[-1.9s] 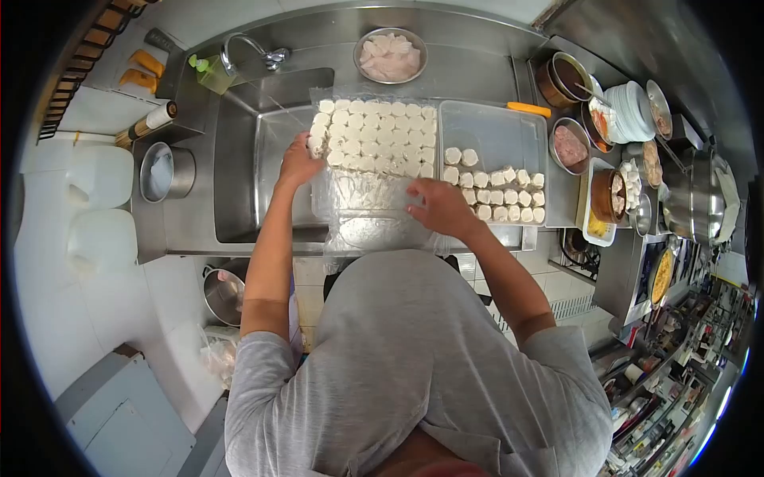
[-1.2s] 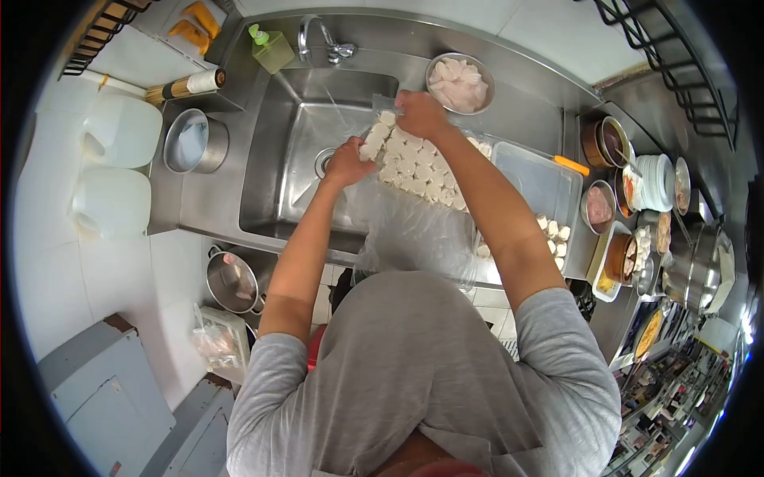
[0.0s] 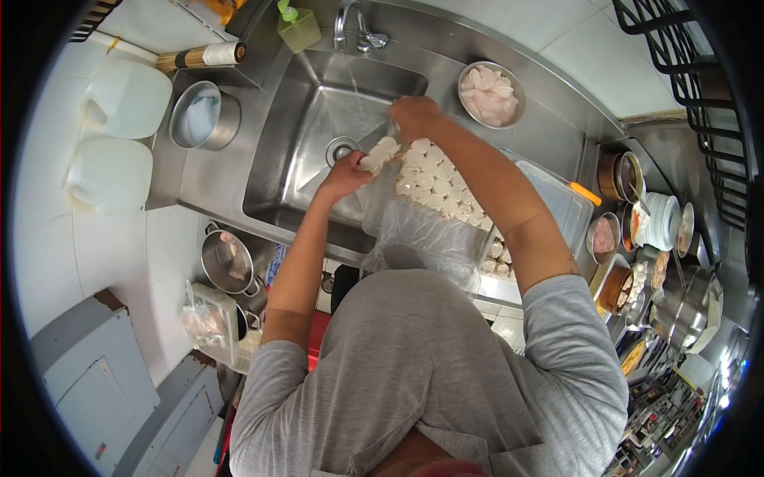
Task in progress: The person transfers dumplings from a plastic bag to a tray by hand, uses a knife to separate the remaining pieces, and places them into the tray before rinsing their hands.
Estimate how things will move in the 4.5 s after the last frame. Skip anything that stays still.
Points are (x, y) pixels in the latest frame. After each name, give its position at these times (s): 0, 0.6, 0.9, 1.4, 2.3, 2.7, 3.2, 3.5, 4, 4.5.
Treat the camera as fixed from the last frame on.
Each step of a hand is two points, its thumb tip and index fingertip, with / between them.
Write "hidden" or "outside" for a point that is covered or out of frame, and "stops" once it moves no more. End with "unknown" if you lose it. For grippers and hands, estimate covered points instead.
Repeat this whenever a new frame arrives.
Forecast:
single white dumpling: (395, 129) (470, 126) (529, 199) (536, 230) stops
strip of stuck-together dumplings: (378, 155) (386, 162) (444, 197) (499, 229) (518, 282) (502, 270) (491, 268) stops
left hand: (371, 177)/(369, 164) (373, 190)/(381, 166) (426, 219)/(438, 197) (477, 248)/(492, 228) (506, 296)/(517, 277) (486, 285)/(496, 260) (477, 282)/(484, 257) (472, 278)/(482, 256) (472, 280)/(485, 259) (474, 286)/(486, 266)
right hand: (408, 135)/(403, 122) (468, 145)/(478, 128) (530, 210)/(542, 206) (545, 250)/(553, 229) (522, 301)/(522, 282) (509, 288)/(513, 265) (494, 283)/(497, 263) stops

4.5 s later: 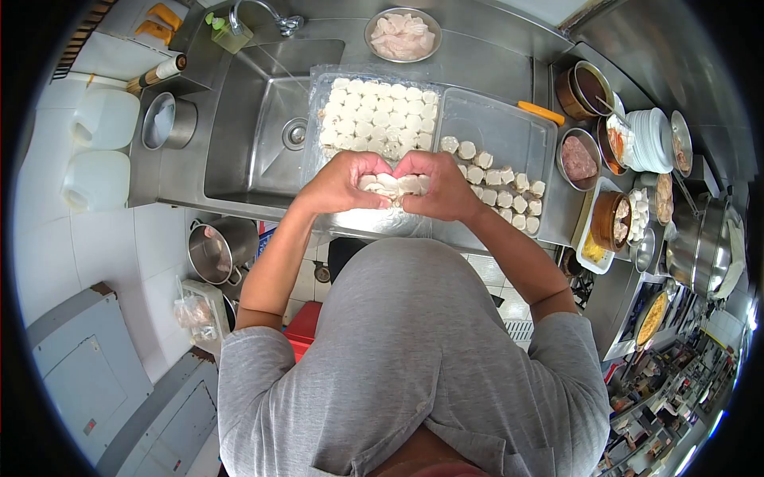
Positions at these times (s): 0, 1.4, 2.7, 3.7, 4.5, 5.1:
strip of stuck-together dumplings: (394, 185) (391, 186) (390, 188) (387, 194) (387, 193) (423, 175)
pair of stuck-together dumplings: hidden hidden hidden hidden (382, 188) (369, 179)
left hand: (384, 208)/(394, 182) (382, 205)/(392, 181) (384, 208)/(392, 186) (381, 214)/(391, 193) (385, 211)/(392, 189) (368, 194)/(370, 171)
right hand: (406, 199)/(400, 180) (401, 196)/(394, 180) (402, 204)/(399, 184) (403, 206)/(399, 195) (400, 194)/(400, 190) (417, 171)/(420, 169)

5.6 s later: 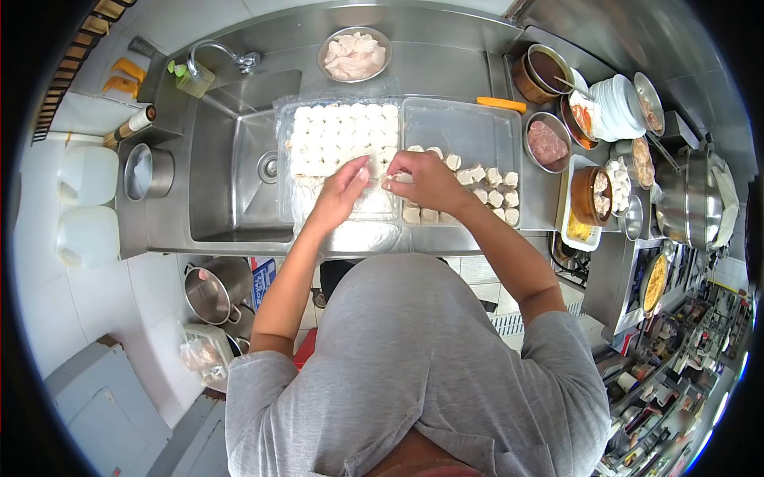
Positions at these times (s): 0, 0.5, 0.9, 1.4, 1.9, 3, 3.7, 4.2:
knife with orange handle: (475, 100) (475, 100) (475, 100) (475, 100) (475, 100) (477, 90) (410, 263) (398, 271)
strip of stuck-together dumplings: (395, 180) (384, 171) (379, 166) (378, 162) (371, 170) (359, 198) stops
pair of stuck-together dumplings: (331, 198) (324, 192) (319, 188) stops
left hand: (367, 173)/(369, 166) (357, 152)/(375, 150) (349, 142)/(373, 135) (372, 159)/(370, 126) (367, 184)/(367, 154) (355, 209)/(350, 194) stops
right hand: (389, 188)/(395, 177) (386, 196)/(383, 151) (382, 185)/(379, 153) (381, 177)/(378, 143) (382, 186)/(377, 150) (502, 98)/(498, 87) (460, 309)/(444, 274) (439, 310)/(428, 280)

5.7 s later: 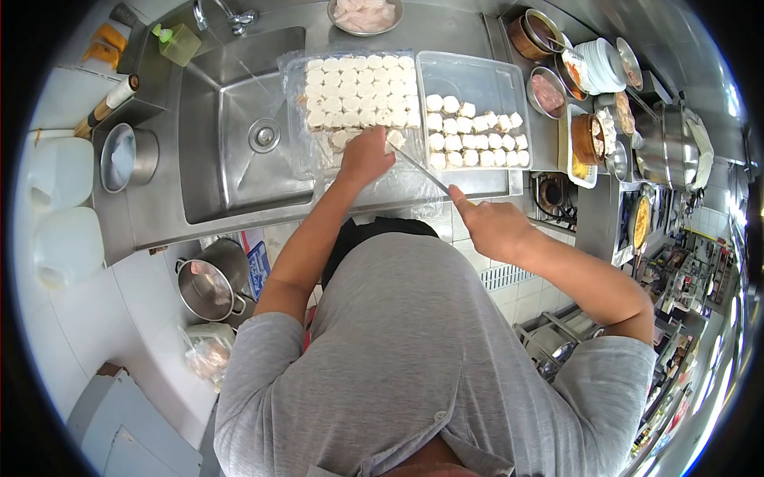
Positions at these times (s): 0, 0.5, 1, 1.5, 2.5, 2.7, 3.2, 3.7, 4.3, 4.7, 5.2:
knife with orange handle: (439, 185) (458, 201) (518, 90) (464, 29) (447, 40) stops
single white dumpling: (467, 110) (467, 110) (467, 110) (467, 110) (467, 110) (467, 110) (467, 110) (482, 107) stops
strip of stuck-together dumplings: (392, 141) (393, 137) (382, 142) (456, 90) hidden hidden hidden hidden hidden hidden hidden
pair of stuck-together dumplings: (341, 140) (341, 140) (341, 140) (341, 140) (341, 140) (341, 140) (341, 140) (341, 140) (352, 145) (352, 154) (365, 151)
left hand: (390, 154)/(379, 141) (383, 158)/(378, 140) (371, 130)/(382, 128) (456, 99)/(458, 84) (468, 111)/(472, 98) (468, 111)/(467, 99) (466, 109)/(467, 93) (473, 115)/(473, 95) (348, 158)/(335, 138) (350, 169)/(341, 149) (362, 167)/(357, 144)
right hand: (482, 223)/(459, 187) (488, 236)/(476, 201) (531, 111)/(526, 90) (482, 42)/(482, 28) (516, 126)/(514, 120) (511, 126)/(510, 119) (501, 109)/(501, 100) (488, 104)/(486, 89) (375, 151)/(368, 128) (363, 169)/(350, 150) (374, 168)/(362, 149)

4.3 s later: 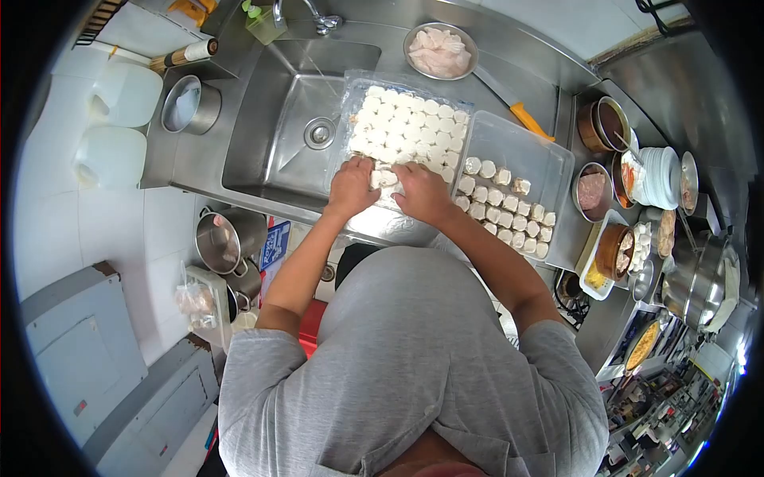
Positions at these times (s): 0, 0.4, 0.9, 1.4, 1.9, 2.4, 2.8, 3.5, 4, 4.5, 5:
knife with orange handle: (512, 105) (512, 105) (512, 105) (512, 105) (512, 105) (512, 105) (512, 105) (512, 105) (512, 105) (512, 107) (556, 136)
pair of stuck-together dumplings: (383, 179) (376, 190) (384, 194) (387, 197) (384, 199) (384, 192) (382, 186) (370, 183) (378, 182) stops
left hand: (374, 190)/(368, 168) (365, 205)/(364, 183) (369, 210)/(373, 188) (370, 214)/(376, 185) (357, 216)/(368, 193) (359, 207)/(366, 184) (362, 202)/(367, 164) (365, 197)/(362, 162) (370, 196)/(369, 177) (374, 195)/(371, 173) (375, 193)/(367, 178)
right hand: (397, 195)/(398, 172) (374, 210)/(371, 188) (378, 215)/(377, 193) (386, 220)/(380, 193) (382, 222)/(375, 195) (381, 212)/(377, 187) (374, 204)/(379, 172) (378, 192)/(366, 160) (397, 182)/(392, 176) (525, 117)/(528, 106) (560, 176)/(566, 162)

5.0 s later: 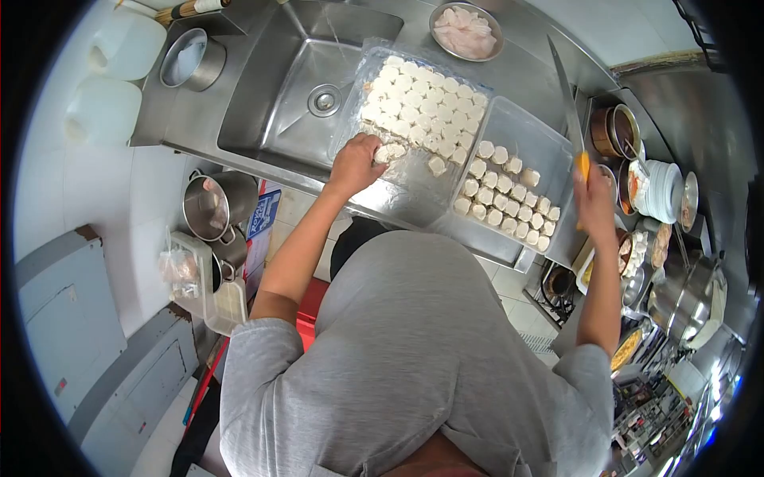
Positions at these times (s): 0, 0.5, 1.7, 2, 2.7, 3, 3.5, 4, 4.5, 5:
knife with orange handle: (577, 134) (420, 235) (417, 228) (420, 234) (414, 232) (418, 225) (431, 243) (553, 165) (512, 88) (530, 93)
pair of stuck-together dumplings: (389, 153) (390, 152) (393, 153) (392, 152) (394, 153) (394, 154) (397, 153) (410, 144) (425, 134) (448, 142)
left hand: (383, 166)/(377, 149) (384, 165)/(378, 145) (385, 168)/(380, 150) (381, 169)/(379, 150) (383, 168)/(381, 150) (381, 169)/(379, 151) (386, 168)/(393, 142) (399, 168)/(408, 149) (421, 132)/(428, 128) (450, 130)/(454, 135)
right hand: (576, 173)/(583, 160) (460, 284)/(453, 242) (451, 261)/(440, 220) (450, 271)/(445, 232) (440, 279)/(439, 235) (442, 276)/(437, 234) (452, 279)/(452, 245) (561, 193)/(568, 166) (536, 103)/(537, 85) (453, 151)/(452, 122)

